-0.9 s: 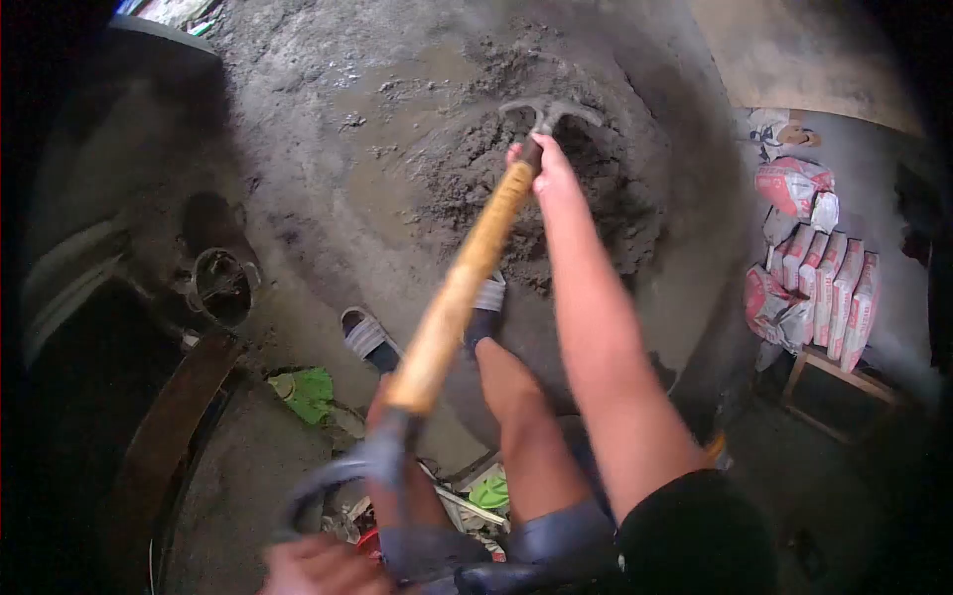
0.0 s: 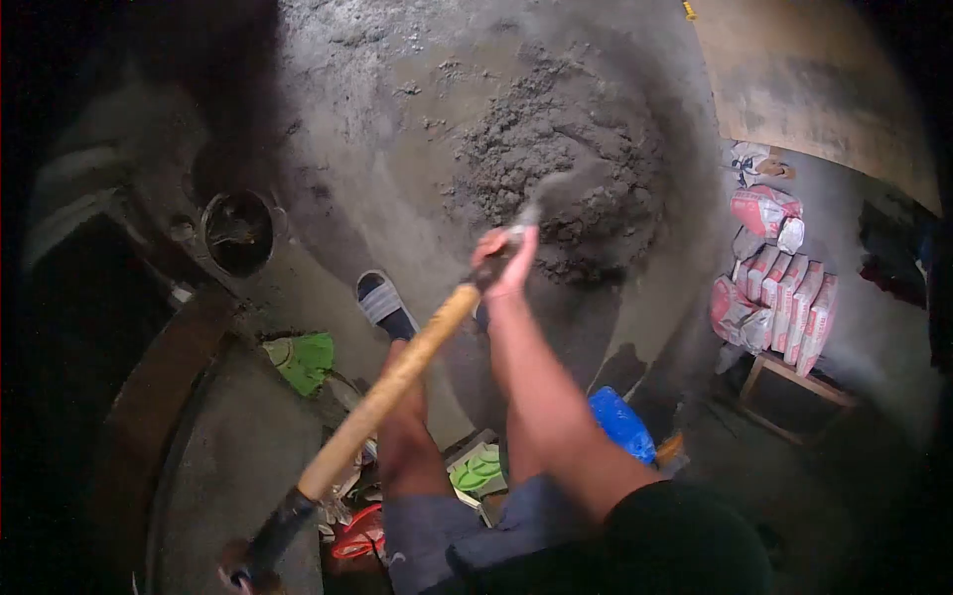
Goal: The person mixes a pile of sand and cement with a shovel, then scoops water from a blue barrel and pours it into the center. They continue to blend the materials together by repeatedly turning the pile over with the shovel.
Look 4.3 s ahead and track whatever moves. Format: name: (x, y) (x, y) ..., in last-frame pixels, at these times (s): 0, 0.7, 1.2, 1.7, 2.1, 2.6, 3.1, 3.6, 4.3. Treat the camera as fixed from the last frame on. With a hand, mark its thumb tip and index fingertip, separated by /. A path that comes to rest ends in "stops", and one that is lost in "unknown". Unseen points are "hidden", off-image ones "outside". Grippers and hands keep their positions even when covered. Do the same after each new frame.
wooden-handled shovel: (424, 345) (439, 255) (498, 317) (529, 337) (441, 352) (483, 286) (518, 340) (606, 374) (797, 457)
pile of sand and cement mix: (554, 167) (570, 179) (560, 165) (568, 173) (568, 173) (583, 211) (585, 196) (564, 171) (564, 171)
left hand: (237, 549)/(242, 545) (271, 401)/(287, 404) (343, 432)/(362, 439) (343, 427)/(358, 442) (282, 470)/(301, 471) (323, 394)/(331, 395) (365, 426)/(384, 436) (362, 532)/(372, 534) (738, 523)/(748, 503)
right hand: (536, 224)/(506, 237) (482, 193)/(480, 200) (539, 242)/(539, 245) (592, 267)/(593, 270) (474, 288)/(475, 296) (518, 234)/(517, 239) (562, 282)/(561, 284) (669, 300)/(659, 299) (668, 533)/(661, 528)

